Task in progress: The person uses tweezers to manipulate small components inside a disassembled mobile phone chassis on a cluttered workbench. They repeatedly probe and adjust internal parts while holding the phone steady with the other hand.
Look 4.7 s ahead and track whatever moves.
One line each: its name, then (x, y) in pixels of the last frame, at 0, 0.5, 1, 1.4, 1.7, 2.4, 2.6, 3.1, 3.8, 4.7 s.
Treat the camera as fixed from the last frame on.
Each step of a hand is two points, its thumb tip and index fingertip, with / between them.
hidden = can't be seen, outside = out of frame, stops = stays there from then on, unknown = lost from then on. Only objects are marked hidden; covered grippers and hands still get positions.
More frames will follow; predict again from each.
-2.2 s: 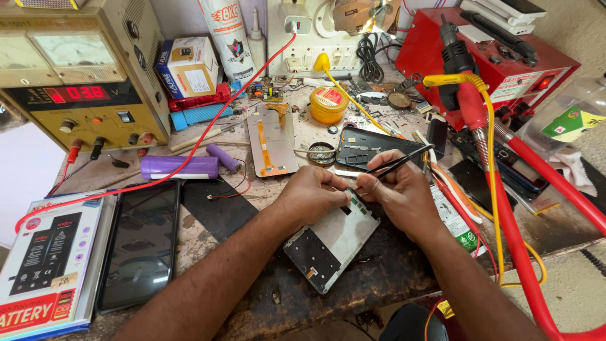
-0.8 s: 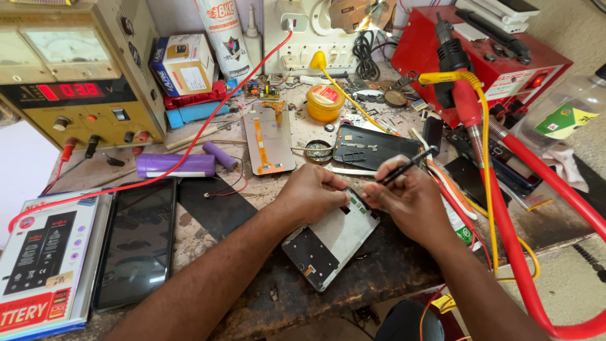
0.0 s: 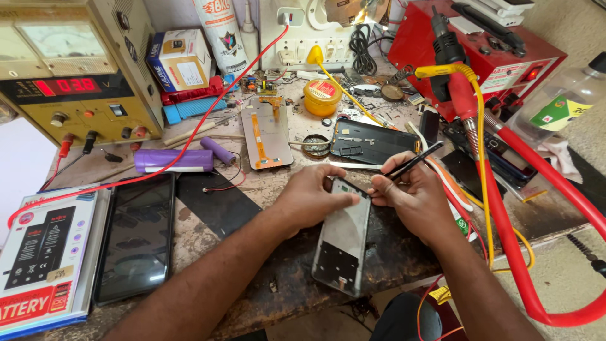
grey and black phone chassis: (342, 236) (350, 232) (353, 233) (352, 232) (356, 225) (363, 182) (359, 177) (355, 173) stops
black metal tweezers: (408, 166) (413, 177) (399, 163) (416, 197) (448, 196) (426, 221) (400, 197) (383, 169) (371, 185) (350, 191)
left hand: (355, 201)/(344, 180) (348, 198)/(335, 182) (348, 200)/(331, 184) (348, 199)/(331, 183) (346, 189)/(331, 176) (343, 186)/(339, 176) (333, 177)/(342, 154) (325, 146)/(358, 154) (304, 144)/(354, 152) (317, 153)/(356, 158)
right hand: (378, 178)/(384, 172) (379, 193)/(389, 190) (363, 176)/(374, 171) (375, 213)/(388, 209) (404, 203)/(415, 195) (406, 195)/(411, 178) (396, 189)/(395, 167) (367, 186)/(369, 168) (355, 185)/(361, 167) (341, 192)/(344, 179)

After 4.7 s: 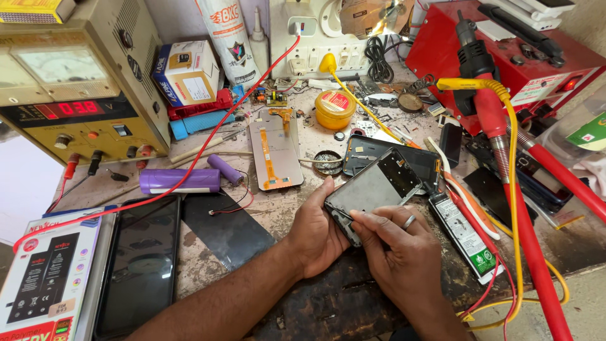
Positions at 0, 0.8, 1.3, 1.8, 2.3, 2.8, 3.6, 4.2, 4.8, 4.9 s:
grey and black phone chassis: (372, 195) (373, 198) (369, 193) (370, 199) (377, 206) (388, 211) stops
black metal tweezers: (365, 224) (381, 213) (376, 224) (389, 206) (426, 196) (464, 185) (464, 188) (459, 181) (447, 189) (452, 184)
left hand: (329, 177)/(371, 183) (335, 183)/(368, 180) (324, 176)/(368, 182) (338, 184)/(371, 190) (348, 198)/(377, 201) (364, 201)/(393, 197) stops
right hand: (355, 224)/(358, 211) (371, 215)/(369, 203) (358, 224)/(355, 210) (375, 211)/(374, 198) (394, 215)/(392, 201) (432, 184)/(433, 171) (432, 181)/(434, 170) (430, 178)/(433, 169) (423, 183)/(425, 172) (424, 183)/(427, 171)

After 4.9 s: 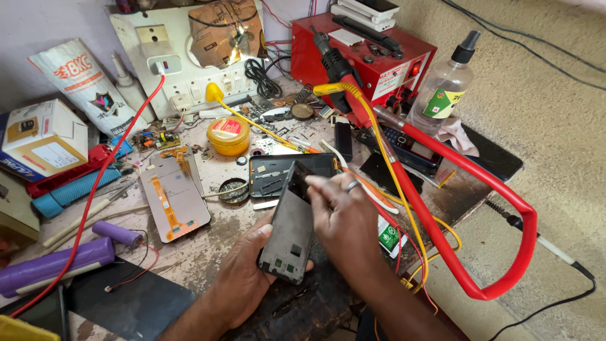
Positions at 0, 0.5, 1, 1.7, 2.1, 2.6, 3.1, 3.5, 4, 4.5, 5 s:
grey and black phone chassis: (289, 224) (287, 220) (285, 223) (274, 215) (235, 200) (239, 211) (239, 207) (254, 215) (240, 212) (243, 217) (240, 236)
black metal tweezers: (320, 190) (314, 197) (308, 204) (315, 225) (319, 237) (299, 250) stops
white and orange toothbrush: (361, 181) (361, 181) (361, 181) (361, 181) (361, 181) (339, 169) (307, 174) (300, 182) (301, 180) (312, 180) (269, 204)
left hand: (263, 225)/(292, 206) (252, 221)/(285, 215) (254, 226)/(287, 213) (238, 222)/(271, 191) (193, 202)/(230, 181) (205, 217)/(237, 184) (219, 229)/(237, 174) (212, 212)/(262, 184) (210, 213)/(242, 176) (213, 212)/(248, 189) (186, 200)/(259, 191)
right hand: (311, 191)/(311, 179) (296, 228)/(292, 215) (304, 203)/(303, 189) (341, 190)/(341, 178) (314, 228)/(319, 219) (350, 178)/(347, 168) (317, 191)/(313, 168) (303, 196)/(301, 181) (307, 193)/(307, 177) (308, 189)/(310, 176) (277, 218)/(270, 205)

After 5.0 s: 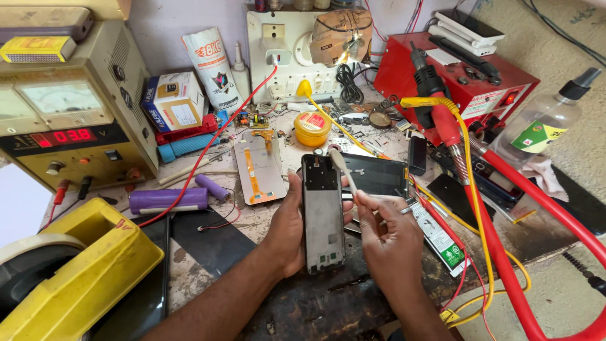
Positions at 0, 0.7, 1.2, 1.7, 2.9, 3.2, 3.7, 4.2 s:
grey and black phone chassis: (323, 213) (333, 219) (328, 215) (319, 177) (317, 137) (315, 138) (315, 138) (329, 147)
white and orange toothbrush: (355, 191) (368, 192) (329, 207) (326, 183) (364, 212) (355, 220) (367, 215) (396, 212)
left hand: (289, 172)/(345, 179) (300, 175)/(337, 164) (270, 163)/(329, 150) (285, 128)/(318, 112) (265, 101)/(315, 97) (265, 101)/(316, 93) (267, 103)/(318, 94) (283, 101)/(346, 104)
right hand: (359, 206)/(355, 193) (370, 208)/(368, 193) (339, 221)/(331, 204) (340, 192)/(336, 175) (372, 226)/(369, 213) (373, 228)/(367, 218) (374, 228)/(370, 215) (400, 224)/(398, 216)

